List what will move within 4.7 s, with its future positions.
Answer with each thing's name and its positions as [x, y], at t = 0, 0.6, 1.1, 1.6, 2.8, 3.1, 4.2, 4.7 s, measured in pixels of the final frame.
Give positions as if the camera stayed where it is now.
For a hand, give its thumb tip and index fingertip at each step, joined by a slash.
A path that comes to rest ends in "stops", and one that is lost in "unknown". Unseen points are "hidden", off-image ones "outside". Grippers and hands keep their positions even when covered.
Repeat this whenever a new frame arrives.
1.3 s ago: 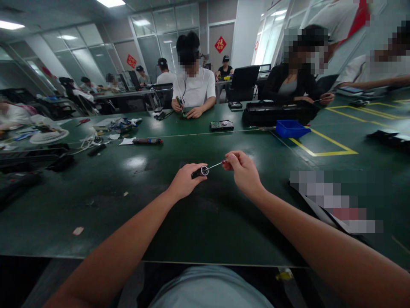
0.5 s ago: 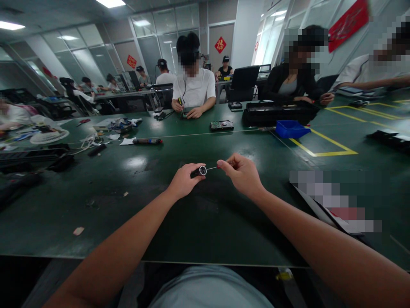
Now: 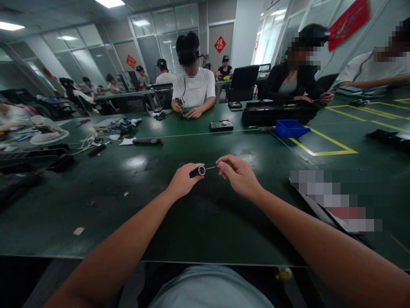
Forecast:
black cylindrical device with silver rim: [199, 171] [200, 172] [199, 170] [199, 172] [199, 172] [198, 172] [188, 162] [196, 174]
left hand: [202, 177]/[205, 165] [203, 177]/[206, 166] [203, 175]/[206, 163] [203, 176]/[205, 165] [202, 177]/[206, 166] [202, 177]/[204, 166] [192, 161]/[193, 155] [204, 176]/[206, 170]
right hand: [220, 162]/[216, 166] [223, 159]/[217, 159] [228, 153]/[223, 159] [230, 151]/[226, 157] [221, 160]/[218, 163] [227, 156]/[223, 159] [224, 158]/[222, 163] [222, 159]/[220, 163]

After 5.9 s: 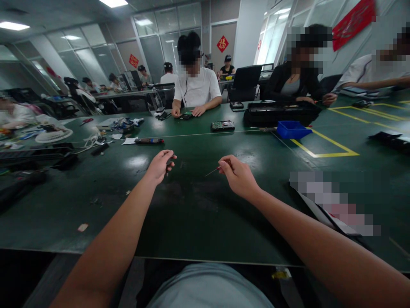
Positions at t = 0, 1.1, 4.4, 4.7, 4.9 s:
black cylindrical device with silver rim: [169, 161] [163, 158] hidden hidden [116, 161]
left hand: [173, 152]/[173, 154] [163, 148]/[166, 149] unknown

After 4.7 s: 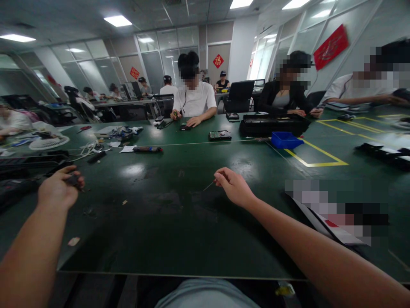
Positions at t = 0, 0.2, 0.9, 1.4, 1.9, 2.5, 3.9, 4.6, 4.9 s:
black cylindrical device with silver rim: hidden [115, 169] [204, 182] [198, 181] stops
small red-handled screwdriver: [215, 181] [215, 178] [221, 168] [220, 174] [218, 173] [219, 171] [216, 177] [219, 174] [220, 173]
right hand: [216, 174]/[215, 178] [219, 171]/[217, 175] [224, 167]/[222, 165] [226, 165]/[223, 170] [224, 167]/[221, 168] [225, 166]/[222, 167] [219, 172]/[216, 177] [223, 168]/[221, 170] [227, 163]/[224, 168]

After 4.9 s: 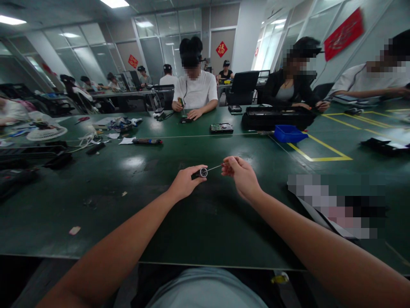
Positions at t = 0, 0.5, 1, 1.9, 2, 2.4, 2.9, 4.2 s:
left hand: [205, 178]/[208, 166] [205, 178]/[207, 166] [205, 178]/[207, 166] [205, 179]/[207, 167] [205, 179]/[208, 168] [205, 180]/[208, 169] [205, 182]/[208, 171] [210, 182]/[209, 176]
right hand: [228, 155]/[225, 161] [229, 155]/[226, 161] [226, 160]/[223, 163] [223, 162]/[221, 164] [224, 161]/[221, 164] [229, 159]/[225, 162] [227, 160]/[224, 164] [225, 161]/[223, 165]

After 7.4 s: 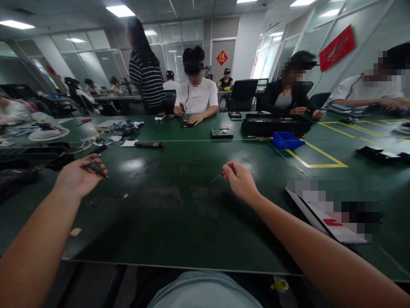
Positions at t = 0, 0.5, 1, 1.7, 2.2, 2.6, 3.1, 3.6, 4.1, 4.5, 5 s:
black cylindrical device with silver rim: hidden [187, 171] [203, 179] [200, 174] stops

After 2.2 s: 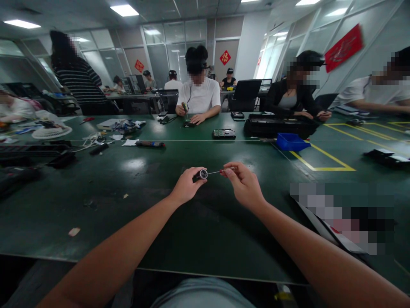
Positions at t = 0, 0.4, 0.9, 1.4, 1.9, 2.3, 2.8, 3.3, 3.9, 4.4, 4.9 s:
right hand: [226, 170]/[223, 168] [227, 167]/[225, 167] [222, 169]/[229, 179] [226, 171]/[222, 171] [227, 170]/[220, 169] [227, 169]/[222, 168] [228, 168]/[222, 169] [227, 169]/[224, 166] [229, 164]/[224, 167] [233, 160]/[230, 167] [232, 163]/[227, 167]

